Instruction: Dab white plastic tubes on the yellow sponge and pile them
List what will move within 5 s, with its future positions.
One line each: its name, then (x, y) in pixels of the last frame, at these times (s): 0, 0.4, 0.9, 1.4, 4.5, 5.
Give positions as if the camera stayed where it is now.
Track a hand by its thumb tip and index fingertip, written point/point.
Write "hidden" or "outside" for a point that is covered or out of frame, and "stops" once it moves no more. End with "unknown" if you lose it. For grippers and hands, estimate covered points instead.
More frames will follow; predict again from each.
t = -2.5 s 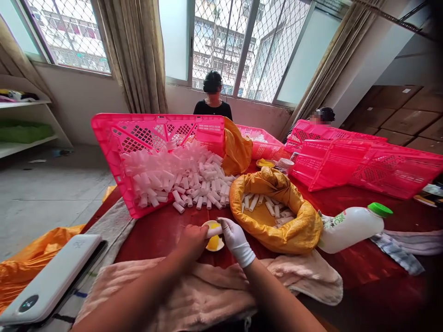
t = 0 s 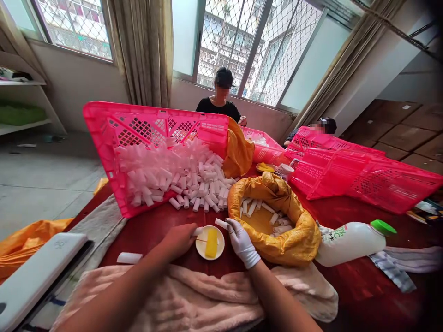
white plastic tube: (221, 223) (216, 230) (216, 232) (213, 232) hidden hidden
right hand: (228, 226)/(224, 223) (223, 235)/(217, 230) (223, 239)/(217, 234) (218, 241)/(216, 230) unknown

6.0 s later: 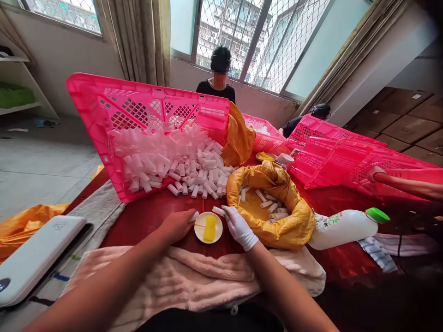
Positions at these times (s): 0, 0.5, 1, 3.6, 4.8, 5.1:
white plastic tube: (219, 212) (215, 219) (215, 222) hidden hidden hidden
right hand: (224, 216)/(218, 210) (222, 223)/(215, 220) (221, 227)/(215, 219) (242, 192)/(244, 199) (223, 230)/(216, 225) (221, 235)/(214, 228)

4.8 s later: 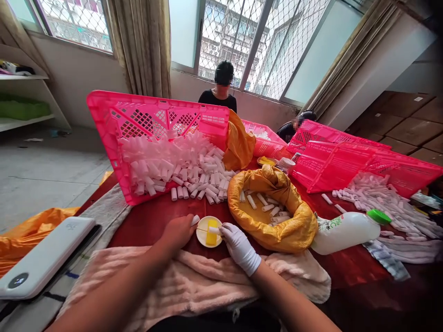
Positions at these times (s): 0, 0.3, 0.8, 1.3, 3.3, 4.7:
translucent plastic cap: (195, 220) (194, 221) (199, 220) (204, 228) hidden hidden
left hand: (196, 225)/(191, 223) (195, 224)/(191, 222) (197, 223)/(199, 217) (206, 234)/(203, 230) (193, 228)/(196, 226) (197, 228)/(196, 222)
right hand: (224, 232)/(217, 227) (222, 237)/(215, 230) (228, 220)/(225, 214) (223, 226)/(221, 219) (249, 185)/(252, 191) (221, 248)/(213, 251)

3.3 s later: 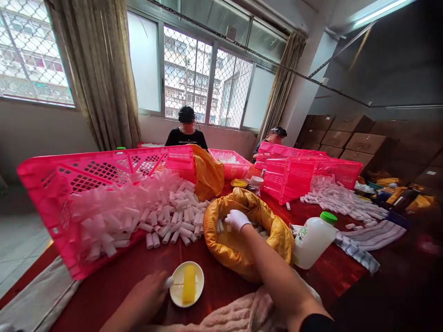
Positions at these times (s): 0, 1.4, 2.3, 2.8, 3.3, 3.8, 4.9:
white plastic tube: hidden (187, 297) (202, 295) hidden hidden hidden hidden
translucent plastic cap: (168, 282) (170, 278) (193, 302) hidden hidden hidden hidden
white plastic tube: hidden hidden hidden hidden hidden (195, 266) (182, 298)
translucent plastic cap: hidden hidden hidden hidden (161, 281) (170, 279) (171, 278)
left hand: (164, 288)/(168, 283) (170, 286)/(169, 277) (203, 309)/(200, 319) (183, 235)/(184, 237) (156, 290)/(158, 290) (168, 286)/(165, 288) (169, 286)/(167, 283)
right hand: (219, 217)/(224, 221) (198, 306)/(190, 313) (205, 279)/(208, 293) outside (225, 220)/(228, 223) (199, 271)/(195, 264) (192, 294)/(187, 291)

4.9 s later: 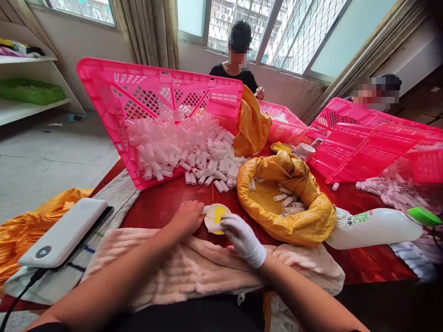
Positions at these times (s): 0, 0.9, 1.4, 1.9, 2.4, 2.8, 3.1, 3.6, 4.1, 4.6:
white plastic tube: (217, 227) (243, 262) hidden hidden hidden hidden hidden hidden hidden hidden
translucent plastic cap: (206, 209) (232, 261) hidden hidden hidden hidden hidden hidden hidden hidden
white plastic tube: hidden hidden hidden hidden (227, 205) (219, 196) (219, 195) (224, 213) (222, 217) (216, 226)
left hand: (204, 214)/(202, 212) (237, 264)/(228, 263) (221, 188)/(220, 185) (203, 215)/(203, 214) (205, 217)/(202, 218) (205, 217)/(202, 217) (204, 217)/(201, 217) (204, 217)/(201, 215) (204, 216)/(201, 215) (205, 216)/(204, 212)
right hand: (226, 228)/(221, 223) (256, 258)/(249, 262) (317, 293)/(310, 288) (268, 188)/(271, 188) (230, 212)/(228, 204) (223, 198)/(221, 191) (216, 194)/(213, 193) (230, 218)/(221, 211) (231, 223)/(224, 216) (226, 231)/(221, 224)

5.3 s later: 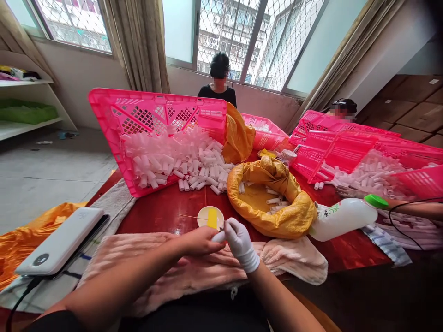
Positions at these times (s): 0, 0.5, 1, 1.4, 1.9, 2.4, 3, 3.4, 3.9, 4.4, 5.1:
white plastic tube: hidden hidden hidden (220, 205) (215, 215) (214, 225) (211, 212) (220, 236) hidden hidden hidden
translucent plastic cap: hidden hidden (198, 206) (192, 212) (193, 213) (195, 211) (202, 216) (214, 239) hidden hidden hidden
translucent plastic cap: hidden hidden hidden hidden hidden hidden (181, 204) (181, 204) (185, 202) (179, 206) (216, 238)
left hand: (221, 247)/(214, 251) (212, 190)/(214, 191) (197, 211)/(195, 211) (193, 217)/(191, 215) (193, 217)/(192, 214) (195, 216)/(192, 214) (202, 220)/(199, 219) (222, 248)/(214, 250) (181, 204)/(183, 204) (175, 203)/(177, 203) (223, 240)/(221, 241)

